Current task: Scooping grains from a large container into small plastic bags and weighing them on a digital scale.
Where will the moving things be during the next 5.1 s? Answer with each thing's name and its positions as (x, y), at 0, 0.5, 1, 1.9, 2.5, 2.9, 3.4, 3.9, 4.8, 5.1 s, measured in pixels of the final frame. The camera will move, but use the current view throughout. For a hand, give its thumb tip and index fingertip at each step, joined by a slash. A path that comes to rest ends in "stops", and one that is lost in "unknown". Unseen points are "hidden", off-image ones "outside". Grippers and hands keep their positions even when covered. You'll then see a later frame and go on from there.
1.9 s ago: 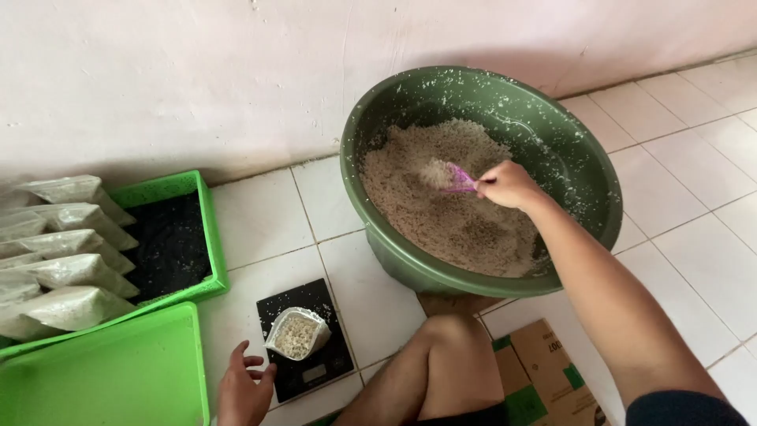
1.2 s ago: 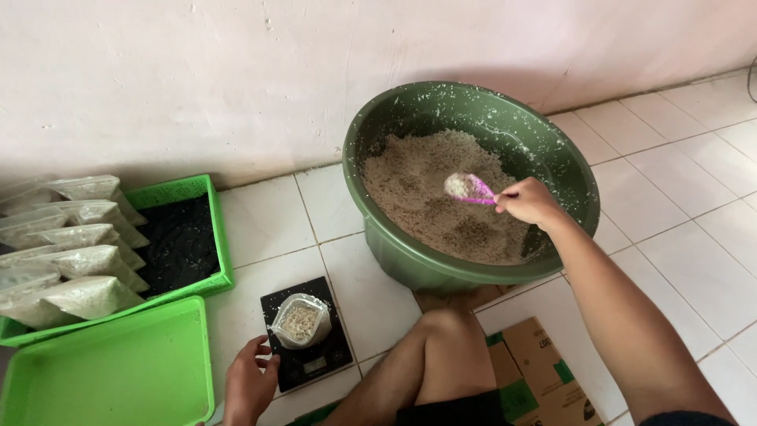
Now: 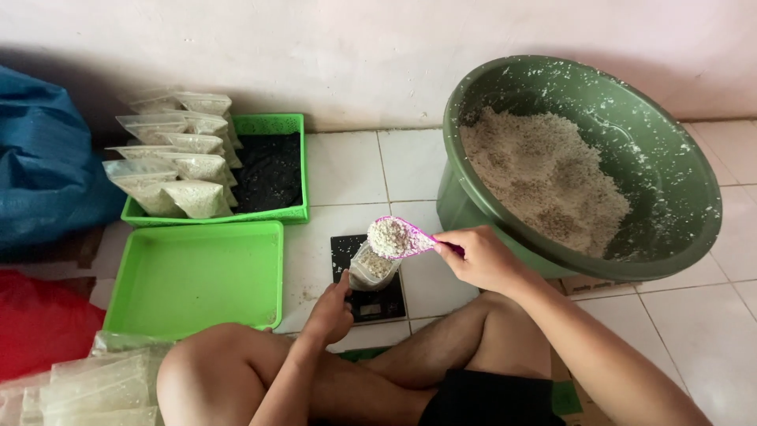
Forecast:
pink plastic scoop: (422, 241) (416, 243) (399, 254) (567, 177) (566, 221) (577, 215) (585, 209) (485, 216) (409, 243) (397, 249)
left hand: (346, 309)/(355, 285) (345, 304)/(356, 287) (348, 309)/(345, 275) (329, 298)/(323, 278) (324, 291)/(312, 280) (325, 290)/(313, 280) (328, 296)/(323, 280) (348, 313)/(345, 274) stops
right hand: (438, 248)/(430, 242) (436, 245)/(425, 239) (422, 257)/(412, 250) (588, 194)/(583, 183) (587, 227)/(575, 229) (595, 220)/(591, 226) (605, 221)/(598, 224) (506, 226)/(499, 228) (433, 246)/(425, 241) (421, 251)/(412, 246)

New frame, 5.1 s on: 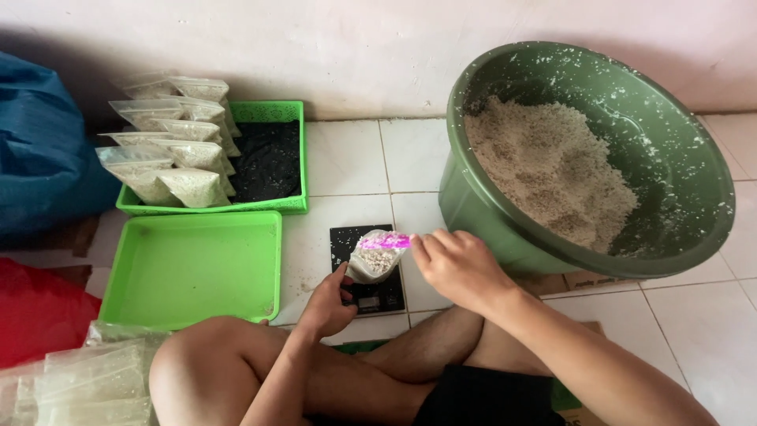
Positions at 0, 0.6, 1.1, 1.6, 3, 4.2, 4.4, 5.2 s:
pink plastic scoop: (400, 241) (555, 158) (556, 185) (551, 200) (438, 228) (411, 237) (463, 214) (553, 223)
left hand: (353, 310)/(343, 264) (338, 293)/(327, 269) (332, 294)/(320, 274) (334, 292)/(320, 273) (347, 293)/(349, 263) (351, 301)/(340, 264) (347, 295)/(337, 267) (338, 267)/(342, 255)
right hand: (425, 244)/(416, 238) (576, 177)/(578, 162) (594, 199)/(581, 202) (580, 200)/(571, 201) (461, 240)/(451, 229) (439, 239)/(428, 231) (481, 224)/(474, 215) (496, 212)/(491, 204)

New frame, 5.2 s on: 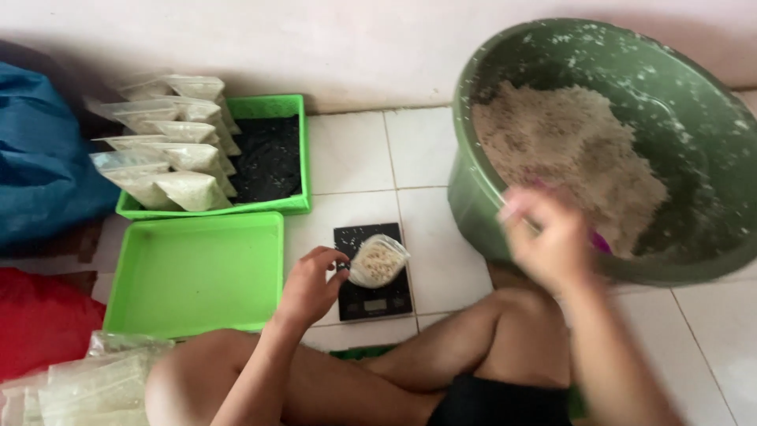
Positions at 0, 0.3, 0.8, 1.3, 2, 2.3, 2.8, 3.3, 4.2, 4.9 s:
pink plastic scoop: (585, 233) (585, 233) (585, 233) (585, 233) (585, 233) (585, 233) (585, 233) (585, 233) (587, 212) (555, 169)
left hand: (344, 275)/(347, 262) (350, 270)/(351, 261) (338, 257)/(342, 247) (349, 264)/(356, 256) (349, 261)/(352, 251) (346, 264)/(349, 254) (342, 269)/(346, 261) (340, 267)/(316, 240) (324, 274)/(313, 258) (342, 278)/(333, 263)
right hand: (513, 216)/(507, 208) (406, 262)/(404, 248) (399, 251)/(398, 248) (394, 255)/(389, 249) (405, 253)/(406, 245) (408, 257)/(408, 251) (406, 260)/(400, 241) (453, 238)/(451, 230) (627, 215)/(632, 223) (583, 170)/(583, 182)

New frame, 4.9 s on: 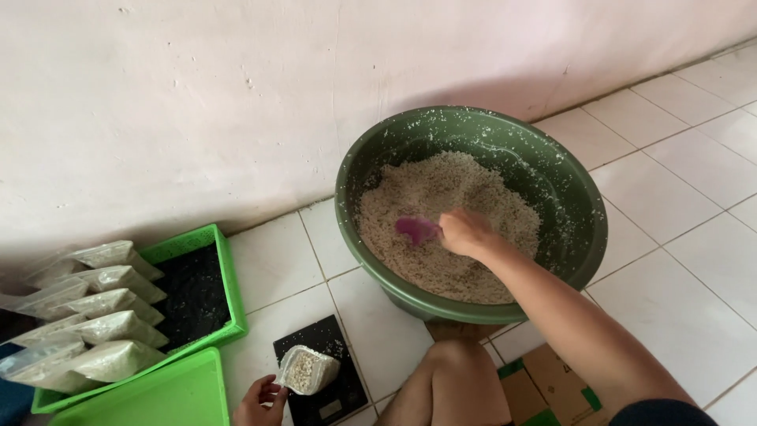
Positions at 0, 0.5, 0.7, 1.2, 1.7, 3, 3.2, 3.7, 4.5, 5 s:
pink plastic scoop: (435, 230) (457, 235) (462, 239) (473, 240) (404, 276) (320, 342) (343, 315) (408, 249) (461, 254) (471, 251)
small clear plastic bag of grains: (307, 370) (307, 370) (307, 369) (304, 372) (299, 373) (295, 380) (303, 371) stops
right hand: (448, 231)/(453, 240) (467, 236)/(480, 251) (475, 241)/(483, 252) (485, 239)/(494, 255) (422, 285)/(428, 292) (340, 336)/(335, 331) (357, 321)/(365, 323) (429, 257)/(434, 274) (475, 257)/(482, 265) (487, 251)/(498, 266)

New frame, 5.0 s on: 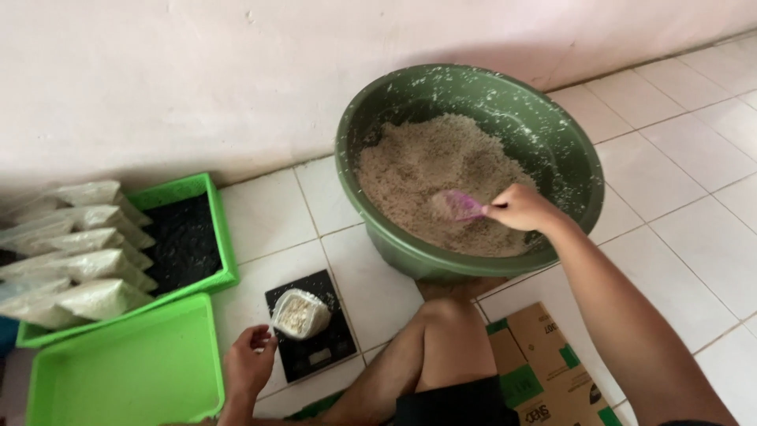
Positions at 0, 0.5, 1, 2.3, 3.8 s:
pink plastic scoop: (473, 208) (490, 194) (426, 203) (360, 245) (477, 225)
left hand: (273, 342)/(266, 332) (277, 338)/(272, 327) (280, 340)/(277, 324) (279, 345)/(273, 327) (292, 333)/(288, 321)
right hand: (489, 209)/(499, 224) (497, 201)/(506, 207) (437, 214)/(441, 221) (359, 260)/(352, 256) (310, 347)/(313, 304)

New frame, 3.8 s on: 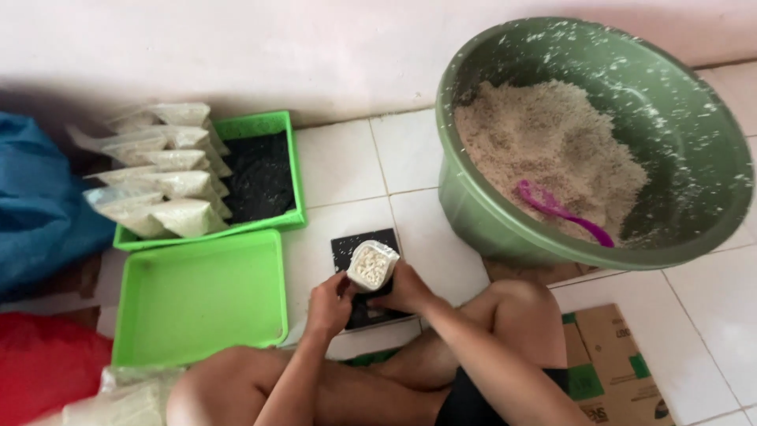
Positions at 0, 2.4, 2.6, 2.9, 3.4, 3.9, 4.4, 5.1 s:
small clear plastic bag of grains: (371, 267) outside outside outside (552, 244) (368, 263) (374, 270) (376, 265)
right hand: (369, 306)/(377, 265) outside outside outside (507, 288)/(535, 245) (357, 292)/(377, 255) (401, 271)/(399, 252) (402, 257)/(398, 260)

